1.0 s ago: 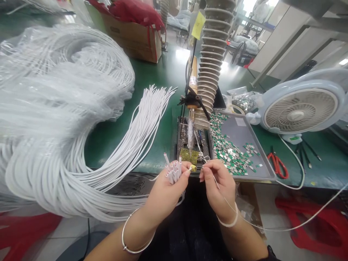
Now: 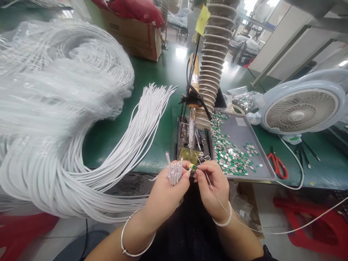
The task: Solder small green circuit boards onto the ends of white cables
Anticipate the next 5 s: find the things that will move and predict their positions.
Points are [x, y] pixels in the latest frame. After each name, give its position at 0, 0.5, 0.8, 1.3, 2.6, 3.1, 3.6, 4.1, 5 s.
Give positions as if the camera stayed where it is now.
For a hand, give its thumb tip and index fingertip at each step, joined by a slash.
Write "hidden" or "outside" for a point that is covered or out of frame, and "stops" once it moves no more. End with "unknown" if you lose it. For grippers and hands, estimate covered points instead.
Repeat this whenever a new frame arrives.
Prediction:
bunch of white cables: [174, 173] [173, 164] [173, 163] [174, 163] [174, 161] [173, 161] [174, 169] [173, 171] [174, 159]
thin solder wire: [223, 205] [224, 200] [226, 203] [227, 203] [227, 204] [228, 204] [234, 202] [227, 210] [231, 197]
small green circuit board: [194, 170] [191, 161] [192, 160] [193, 159] [193, 157] [194, 157] [194, 167] [194, 171] [192, 156]
left hand: [190, 172]/[190, 175] [186, 163]/[188, 164] [187, 162]/[188, 163] [187, 162]/[190, 160] [187, 160]/[191, 159] [189, 160]/[191, 158] [189, 169]/[189, 173] [190, 172]/[190, 178] [188, 161]/[188, 164]
right hand: [199, 173]/[196, 172] [207, 179]/[208, 168] [205, 181]/[199, 173] [205, 178]/[199, 171] [203, 175]/[197, 168] [204, 176]/[197, 168] [210, 175]/[202, 166] [201, 172]/[193, 171] [204, 172]/[197, 166]

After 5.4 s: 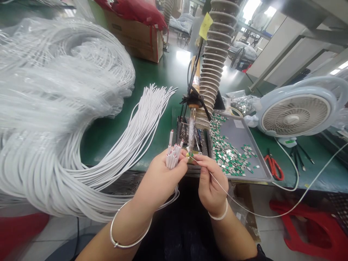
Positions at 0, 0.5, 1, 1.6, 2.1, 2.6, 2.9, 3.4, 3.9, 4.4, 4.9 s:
bunch of white cables: [173, 157] [173, 157] [174, 171] [165, 168] [163, 170] [169, 171] [173, 173] [174, 176] [173, 169] stops
thin solder wire: [229, 196] [229, 199] [228, 203] [259, 204] [256, 198] [247, 204] [231, 204] [232, 202] [224, 218] [224, 218] [226, 208]
small green circuit board: [191, 154] [191, 154] [192, 167] [195, 180] [187, 192] [191, 198] [194, 203] [195, 208] [193, 198] [193, 194] [194, 195]
small green circuit board: hidden hidden hidden hidden [222, 155] [215, 160] [198, 166] [195, 170] [193, 165] [191, 164] [194, 163]
left hand: [187, 158]/[186, 162] [187, 158]/[187, 159] [189, 171]/[190, 178] [182, 167]/[181, 168] [180, 165]/[178, 171] [186, 165]/[185, 170] [187, 168]/[189, 169] [190, 173]/[191, 173] [187, 165]/[188, 165] stops
right hand: [203, 170]/[196, 164] [200, 170]/[194, 163] [200, 175]/[192, 169] [228, 158]/[223, 156] [226, 157]/[220, 157] [219, 164]/[214, 160] [200, 171]/[198, 169] [199, 169]/[197, 170] [205, 180]/[209, 168] [198, 187]/[192, 180] [201, 180]/[196, 173]

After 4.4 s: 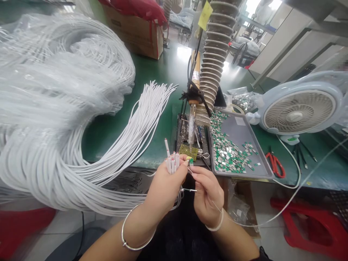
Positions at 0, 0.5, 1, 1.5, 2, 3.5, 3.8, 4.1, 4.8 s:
bunch of white cables: [173, 164] [173, 164] [174, 163] [172, 161] [172, 157] [171, 164] [171, 162] [172, 158] [172, 155]
thin solder wire: [223, 214] [225, 204] [226, 201] [226, 201] [225, 199] [218, 205] [221, 205] [227, 196] [227, 196]
small green circuit board: [193, 191] [194, 192] [194, 191] [193, 190] [192, 185] [186, 192] [187, 189] [189, 184] [191, 182]
small green circuit board: [191, 161] [194, 159] [194, 158] [192, 157] [193, 153] [192, 163] [190, 158] [190, 154] [191, 151]
left hand: [188, 161]/[187, 160] [189, 162]/[188, 162] [188, 161]/[189, 162] [188, 159]/[187, 159] [189, 156]/[189, 153] [188, 164]/[188, 168] [188, 161]/[186, 165] [187, 158]/[188, 158] [188, 155]/[187, 158]
right hand: [197, 183]/[191, 176] [201, 176]/[195, 169] [202, 173]/[195, 168] [202, 171]/[195, 166] [201, 167]/[194, 162] [198, 166]/[192, 165] [200, 169]/[196, 158] [201, 168]/[195, 161] [199, 166]/[193, 160]

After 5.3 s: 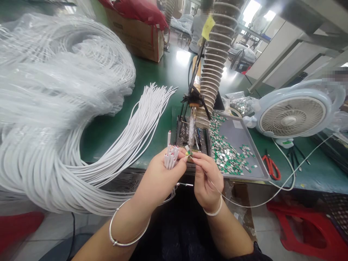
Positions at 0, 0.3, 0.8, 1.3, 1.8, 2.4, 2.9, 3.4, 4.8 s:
bunch of white cables: [171, 157] [175, 171] [164, 169] [166, 169] [169, 169] [175, 167] [175, 170] [174, 165] [171, 162]
thin solder wire: [226, 198] [227, 200] [248, 213] [253, 195] [247, 207] [223, 206] [223, 207] [227, 209] [225, 200]
small green circuit board: [189, 185] [189, 200] [182, 195] [185, 194] [186, 199] [194, 201] [193, 206] [190, 199] [188, 196]
small green circuit board: [189, 152] [192, 166] [198, 187] hidden hidden hidden hidden hidden hidden
small green circuit board: hidden hidden hidden [219, 154] [210, 162] [197, 163] [195, 164] [193, 161] [192, 157]
left hand: [186, 157]/[186, 161] [189, 169]/[190, 173] [179, 166]/[180, 172] [183, 169]/[182, 165] [182, 164]/[187, 170] [189, 163]/[189, 162] [189, 167]/[190, 163] [187, 163]/[188, 162] [188, 159]/[186, 160]
right hand: [197, 167]/[191, 160] [197, 171]/[190, 165] [220, 173]/[213, 165] [222, 157]/[216, 156] [215, 163]/[210, 162] [201, 168]/[199, 166] [199, 168]/[197, 167] [203, 174]/[201, 159] [199, 171]/[194, 164]

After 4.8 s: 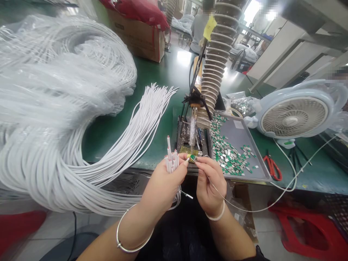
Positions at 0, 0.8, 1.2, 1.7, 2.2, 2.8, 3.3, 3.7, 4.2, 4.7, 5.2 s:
bunch of white cables: [172, 162] [172, 159] [172, 160] [173, 168] [174, 166] [174, 159] [172, 157] [172, 158] [175, 173] [175, 163] [175, 161]
thin solder wire: [226, 201] [227, 201] [227, 201] [227, 204] [226, 206] [227, 195] [228, 195] [228, 197] [227, 203] [229, 192] [227, 193]
small green circuit board: [189, 196] [191, 195] [190, 195] [187, 199] [186, 199] [188, 190] [188, 189] [188, 191] [187, 206] [189, 191] [189, 190]
small green circuit board: [192, 157] [194, 154] [194, 155] [194, 166] [193, 162] [192, 154] [191, 153] [191, 152] [192, 166] [191, 156] [191, 153]
left hand: [189, 160]/[187, 160] [190, 158]/[189, 158] [189, 159]/[190, 158] [190, 168]/[190, 172] [189, 166]/[188, 172] [188, 159]/[188, 161] [188, 158]/[188, 160] [187, 158]/[186, 158] [189, 170]/[190, 174] [187, 162]/[188, 164] [186, 160]/[187, 161]
right hand: [200, 171]/[195, 164] [200, 169]/[196, 161] [200, 169]/[195, 161] [201, 170]/[195, 165] [201, 171]/[195, 163] [201, 168]/[195, 162] [199, 165]/[193, 159] [199, 166]/[192, 160] [200, 175]/[193, 169] [201, 168]/[194, 163] [199, 164]/[193, 159]

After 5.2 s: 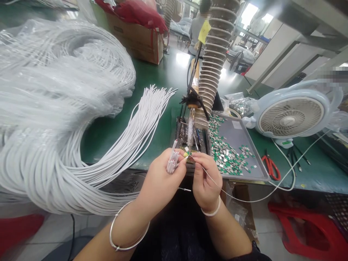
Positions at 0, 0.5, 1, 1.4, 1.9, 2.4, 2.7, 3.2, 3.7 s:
bunch of white cables: [173, 161] [173, 161] [175, 174] [157, 173] [159, 175] [162, 178] [165, 178] [163, 173] [166, 176]
thin solder wire: [225, 192] [225, 192] [227, 197] [233, 207] [215, 219] [223, 227] [241, 222] [263, 194] [262, 195]
small green circuit board: [188, 190] [188, 190] [186, 204] [179, 198] [180, 209] [184, 204] [178, 215] [179, 210] [182, 211]
small green circuit board: [189, 153] [189, 153] [191, 165] hidden hidden hidden hidden hidden hidden
left hand: [184, 160]/[185, 161] [184, 161]/[184, 162] [187, 170]/[189, 174] [171, 164]/[176, 168] [177, 170]/[175, 175] [177, 172]/[180, 178] [183, 176]/[179, 188] [181, 171]/[183, 174] [181, 173]/[184, 179]
right hand: [198, 165]/[191, 160] [198, 166]/[191, 162] [199, 173]/[191, 169] [206, 181]/[199, 177] [177, 192]/[172, 194] [188, 191]/[185, 196] [208, 184]/[200, 178] [226, 159]/[225, 157] [234, 157]/[228, 155]

